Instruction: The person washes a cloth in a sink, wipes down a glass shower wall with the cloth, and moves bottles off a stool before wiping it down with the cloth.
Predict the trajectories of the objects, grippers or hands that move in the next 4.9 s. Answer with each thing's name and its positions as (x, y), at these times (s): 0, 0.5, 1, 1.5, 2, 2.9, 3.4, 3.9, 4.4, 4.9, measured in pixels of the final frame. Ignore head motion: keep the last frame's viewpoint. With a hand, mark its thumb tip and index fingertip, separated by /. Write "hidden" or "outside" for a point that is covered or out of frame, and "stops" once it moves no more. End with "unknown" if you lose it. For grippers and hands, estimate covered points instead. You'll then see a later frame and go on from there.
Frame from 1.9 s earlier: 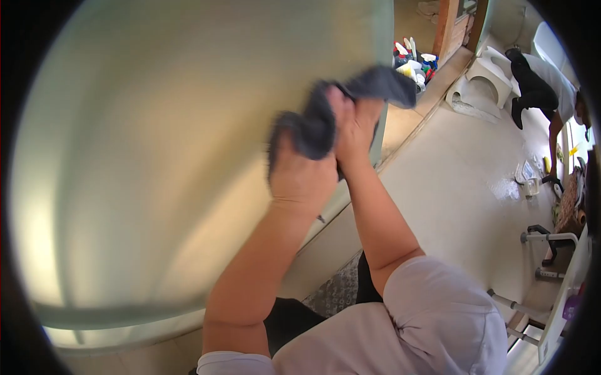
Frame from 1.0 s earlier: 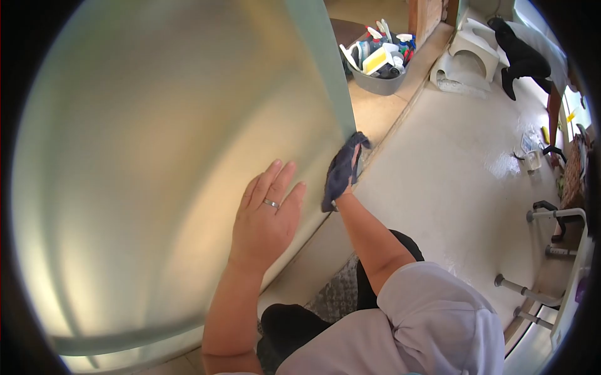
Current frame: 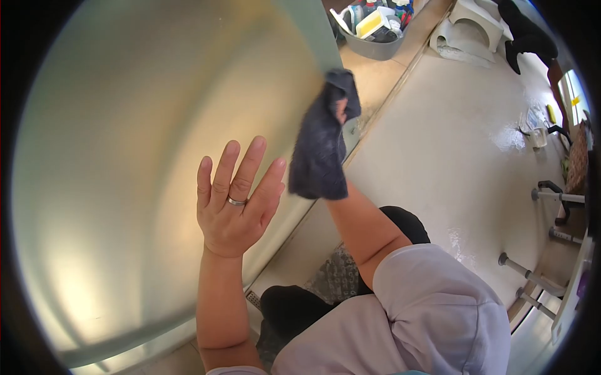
dark blue-grey cloth: (320, 142) (346, 155) (352, 145) (356, 144) (347, 159) (349, 155) (355, 149) (352, 147) (348, 157) (350, 153)
left hand: (274, 181)/(280, 159) (267, 169)/(274, 152) (262, 160)/(273, 150) (264, 158)/(274, 147) (271, 156)/(278, 143) (272, 158)/(281, 149) (274, 158)/(282, 147) (277, 155)/(283, 144) (277, 160)/(285, 148) (279, 159)/(285, 152)
right hand: (303, 120)/(322, 95) (354, 128)/(341, 125) (351, 116)/(348, 114) (350, 122)/(347, 122) (345, 138)/(343, 135) (349, 130)/(351, 124) (349, 134)/(347, 132) (346, 142)/(347, 139) (341, 143)/(343, 140) (347, 139)/(343, 132)

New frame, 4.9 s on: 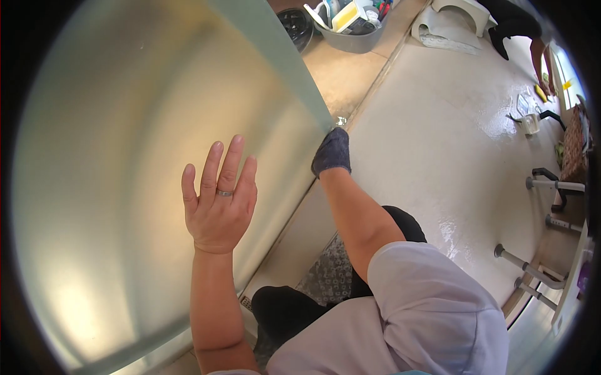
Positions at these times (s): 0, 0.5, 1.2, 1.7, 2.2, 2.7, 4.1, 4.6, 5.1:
dark blue-grey cloth: (332, 153) (329, 158) (310, 168) (331, 153) (282, 229) (301, 200) (203, 294) (228, 203) (226, 139)
left hand: (242, 172)/(247, 165) (244, 173)/(248, 166) (257, 186)/(258, 175) (253, 176)/(256, 175) (254, 192)/(261, 181) (251, 289)/(248, 278) (281, 271)/(281, 262) (270, 275)/(267, 262) (216, 298)/(212, 286)
right hand: (328, 138)/(323, 131) (325, 139)/(324, 130) (305, 144)/(300, 142) (339, 126)/(345, 118) (268, 192)/(269, 181) (271, 196)/(278, 187) (208, 307)/(193, 296) (198, 246)/(186, 226) (203, 163)/(194, 131)

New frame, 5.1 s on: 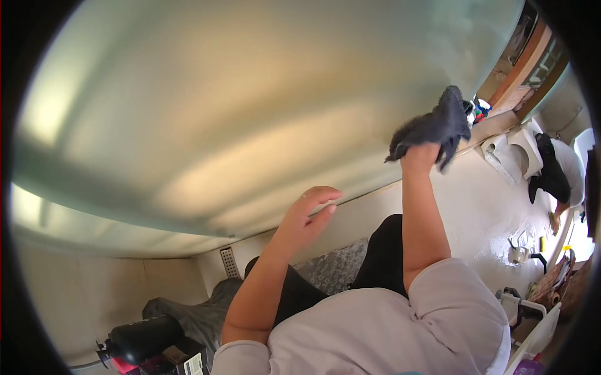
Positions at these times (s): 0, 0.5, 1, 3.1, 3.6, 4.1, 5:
dark blue-grey cloth: (435, 128) (256, 225) (367, 128) (208, 235) (227, 237) (236, 240) (225, 225)
left hand: (327, 206)/(334, 194) (243, 232)/(235, 211) (405, 122)/(408, 111) (218, 225)/(218, 214) (228, 225)/(231, 215) (228, 234)/(237, 218) (243, 212)/(230, 206)
right hand: (411, 124)/(415, 107) (276, 194)/(248, 194) (448, 107)/(452, 90) (230, 145)/(218, 126) (225, 153)/(211, 136) (227, 151)/(212, 135) (228, 217)/(210, 219)

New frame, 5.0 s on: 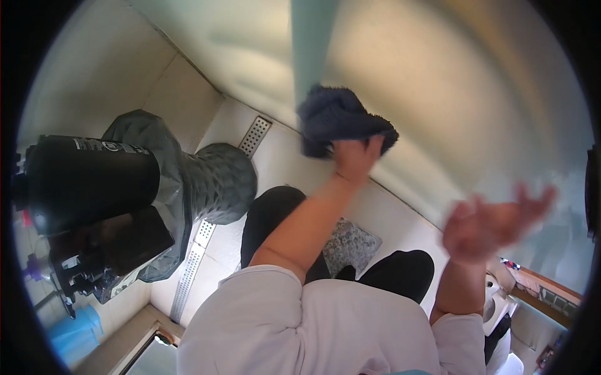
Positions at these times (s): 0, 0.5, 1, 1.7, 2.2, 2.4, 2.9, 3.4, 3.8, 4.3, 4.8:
dark blue-grey cloth: (340, 120) (277, 93) (273, 49) (246, 82) (267, 99) (250, 81) (368, 164) (400, 197) (330, 131) (452, 155) (373, 176)
left hand: (378, 135)/(370, 113) (307, 86)/(297, 79) (321, 68)/(291, 34) (230, 65)/(254, 48) (264, 95)/(274, 79) (250, 85)/(259, 76) (361, 146)/(368, 144) (414, 181)/(418, 182) (328, 118)/(332, 118) (419, 109)/(404, 48) (350, 176)/(348, 159)
right hand: (482, 194)/(494, 186) (379, 114)/(357, 97) (375, 113)/(350, 93) (363, 106)/(348, 90) (394, 145)/(380, 147) (452, 162)/(440, 161) (435, 151)/(426, 151) (433, 161)/(418, 152) (398, 206)/(398, 198) (459, 182)/(463, 160) (373, 183)/(372, 183)

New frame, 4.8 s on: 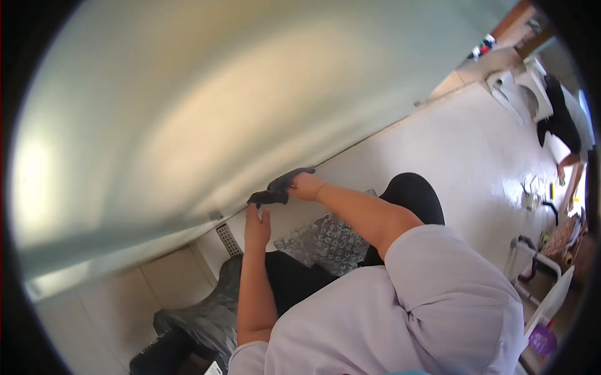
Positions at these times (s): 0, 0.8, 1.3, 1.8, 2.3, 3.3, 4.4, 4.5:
dark blue-grey cloth: (282, 186) (382, 131) (351, 156) (298, 176) (333, 44) (240, 208) (60, 275) (56, 303)
left hand: (268, 209)/(257, 201) (305, 184)/(304, 175) (269, 191)/(269, 187) (269, 192)/(268, 188) (279, 203)/(283, 198) (286, 301)/(284, 292) (294, 299)/(292, 292) (294, 297)/(293, 290)
right hand: (284, 192)/(289, 187) (397, 121)/(386, 119) (388, 122)/(372, 111) (299, 167)/(303, 162) (256, 125)/(259, 105) (238, 218)/(234, 214) (76, 274)/(55, 277) unknown

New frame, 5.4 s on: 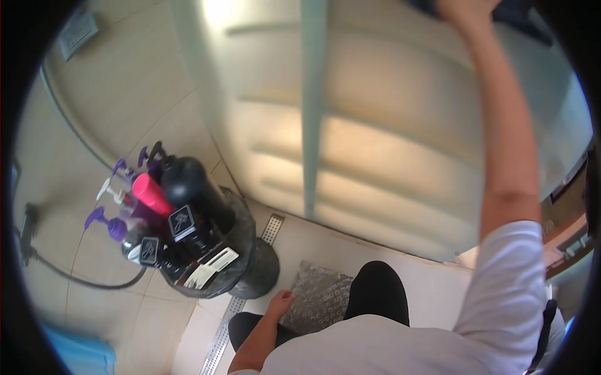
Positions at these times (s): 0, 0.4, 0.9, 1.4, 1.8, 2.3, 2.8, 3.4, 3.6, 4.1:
dark blue-grey cloth: (507, 13) (404, 171) (436, 97) (442, 24) (429, 57) (372, 128) (548, 175) (512, 160) (504, 115) (576, 135)
left hand: (294, 296)/(290, 293) (353, 208)/(348, 192) (398, 46)/(374, 12) (389, 9)/outside (369, 3)/outside (360, 25)/(370, 16) (402, 72)/(409, 49) (504, 135)/(501, 121) (512, 106)/(500, 83) (461, 111)/(481, 60)
right hand: outside (392, 189)/(394, 174) (413, 109)/(417, 85) (426, 33)/(432, 33) (433, 75)/(434, 70) (372, 148)/(372, 136) (532, 162)/(533, 167) (516, 137)/(521, 128) (486, 99)/(489, 91) (567, 139)/(565, 142)

